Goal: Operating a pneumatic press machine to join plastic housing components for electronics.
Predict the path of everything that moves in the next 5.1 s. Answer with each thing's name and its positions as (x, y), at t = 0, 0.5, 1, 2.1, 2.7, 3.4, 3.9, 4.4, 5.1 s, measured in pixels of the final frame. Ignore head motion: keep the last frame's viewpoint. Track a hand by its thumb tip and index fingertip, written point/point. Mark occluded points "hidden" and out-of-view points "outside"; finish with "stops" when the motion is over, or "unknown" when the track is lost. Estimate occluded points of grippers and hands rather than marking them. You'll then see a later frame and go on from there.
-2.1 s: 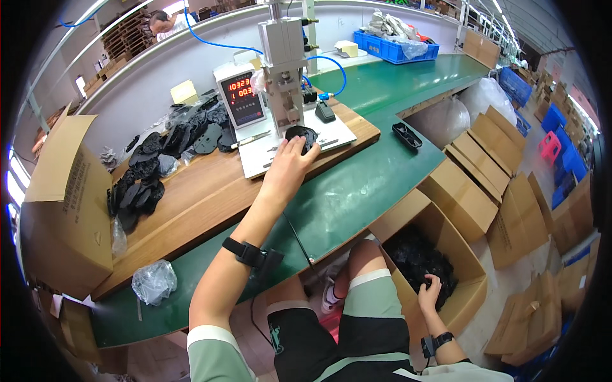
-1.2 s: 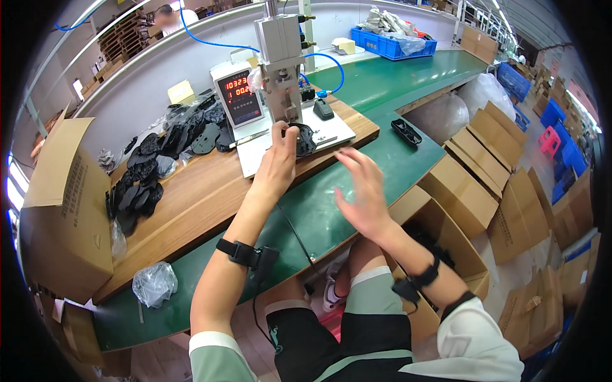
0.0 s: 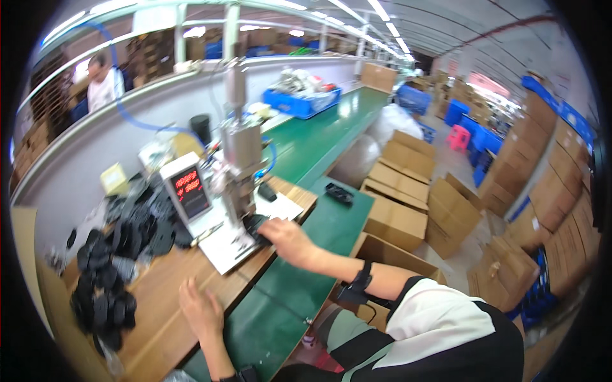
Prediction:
black plastic housing plate: hidden hidden hidden hidden (159, 284) (254, 317) (269, 304) (267, 223) (260, 225)
black plastic housing plate: hidden hidden hidden hidden hidden (170, 281) (170, 281) (189, 277) (213, 271)
left hand: (205, 293)/(191, 278) (201, 297)/(187, 282) (204, 290)/(192, 278) (119, 298)/(98, 291) (177, 293)/(150, 275) (269, 325)/(245, 306) (235, 317)/(229, 311) (178, 288)/(172, 267) (215, 287)/(212, 278)
right hand: (276, 238)/(262, 231) (271, 243)/(259, 235) (283, 230)/(268, 221) (365, 283)/(364, 283) (333, 321)/(333, 322) (282, 348)/(262, 302) (296, 308)/(277, 300) (283, 236)/(270, 223) (274, 234)/(260, 228)

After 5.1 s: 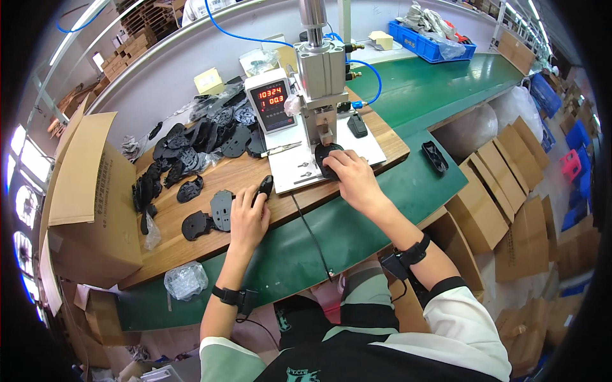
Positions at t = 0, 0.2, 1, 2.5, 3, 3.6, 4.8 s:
black plastic housing plate: (329, 159) (330, 161) (332, 162) (330, 161) (364, 173) hidden hidden
black plastic housing plate: (264, 190) (256, 192) (268, 203) (254, 195) (312, 173) (329, 159) (328, 159)
left hand: (263, 204)/(263, 195) (266, 205)/(261, 192) (282, 226)/(282, 208) (255, 210)/(251, 189) (312, 199)/(322, 177) (328, 180)/(340, 160) (321, 183)/(332, 154)
right hand: (341, 173)/(328, 162) (339, 174)/(328, 163) (339, 176)/(328, 161) (340, 176)/(328, 161) (376, 191)/(367, 173) (430, 259)/(437, 245) (344, 189)/(339, 163)

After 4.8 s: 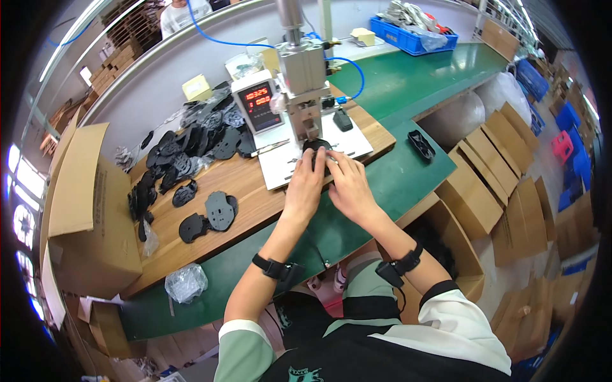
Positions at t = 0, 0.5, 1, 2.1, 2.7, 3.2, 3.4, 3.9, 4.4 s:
black plastic housing plate: (317, 153) (316, 156) (319, 157) (404, 200) hidden hidden hidden hidden hidden
black plastic housing plate: (219, 210) (219, 208) (216, 189) (316, 156) stops
black plastic housing plate: hidden hidden hidden (209, 202) (209, 202) (209, 202) (209, 202) (209, 202) (243, 199)
left hand: (312, 178)/(320, 148) (223, 200)/(204, 186) (221, 193)/(215, 176) (314, 178)/(327, 158) (320, 178)/(332, 157) (315, 179)/(327, 160) (316, 178)/(329, 155) (281, 190)/(272, 161) (262, 219)/(255, 202)
right hand: (334, 181)/(327, 156) (323, 170)/(315, 155) (326, 171)/(318, 155) (403, 208)/(407, 196) (427, 275)/(430, 269) (415, 241)/(421, 228) (374, 217)/(375, 196) (329, 166)/(321, 155) (330, 168)/(321, 155)

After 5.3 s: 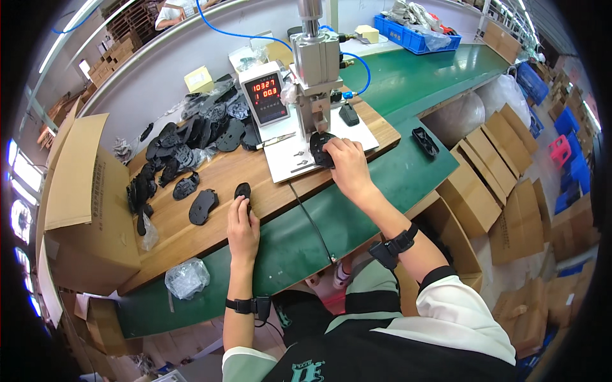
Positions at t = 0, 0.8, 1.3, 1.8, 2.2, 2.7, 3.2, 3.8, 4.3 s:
black plastic housing plate: (243, 196) (324, 146) (326, 146) (322, 150) (322, 149) (322, 148) (323, 148) (359, 136) (357, 102)
black plastic housing plate: (203, 206) (203, 206) (203, 206) (203, 206) (207, 210) (214, 194) (234, 183) stops
left hand: (251, 214)/(246, 198) (320, 169)/(336, 148) (320, 170)/(337, 143) (311, 178)/(311, 147) (218, 201)/(206, 190) (233, 194)/(227, 190) (244, 204)/(240, 193) (244, 201)/(241, 190) (244, 207)/(239, 192)
right hand: (334, 159)/(326, 149) (428, 268)/(431, 260) (403, 229)/(404, 213) (327, 163)/(321, 149) (327, 161)/(320, 152) (334, 161)/(325, 149) (331, 164)/(322, 152) (357, 125)/(356, 119) (366, 81)/(363, 93)

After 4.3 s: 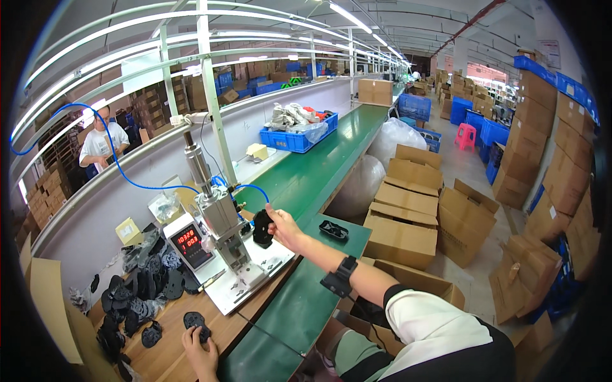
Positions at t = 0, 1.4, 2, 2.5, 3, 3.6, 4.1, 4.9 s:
right hand: (265, 206)/(267, 215) (255, 229)/(261, 213) (251, 242)/(260, 218) stops

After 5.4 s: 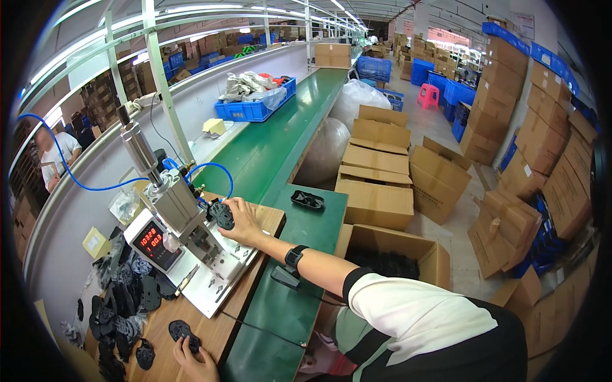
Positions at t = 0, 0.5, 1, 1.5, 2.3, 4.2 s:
black plastic housing plate: (222, 215) (223, 214) (250, 193) hidden hidden hidden
black plastic housing plate: (184, 335) (184, 336) (188, 325) (189, 330) (190, 331) (231, 266)
black plastic housing plate: (144, 354) (144, 354) (144, 354) (144, 354) (159, 353) (183, 338)
right hand: (221, 229)/(224, 199) (220, 228)/(225, 198) (246, 199)/(247, 183) (401, 267)/(407, 263) (232, 370)/(195, 350) (249, 274)/(233, 270)

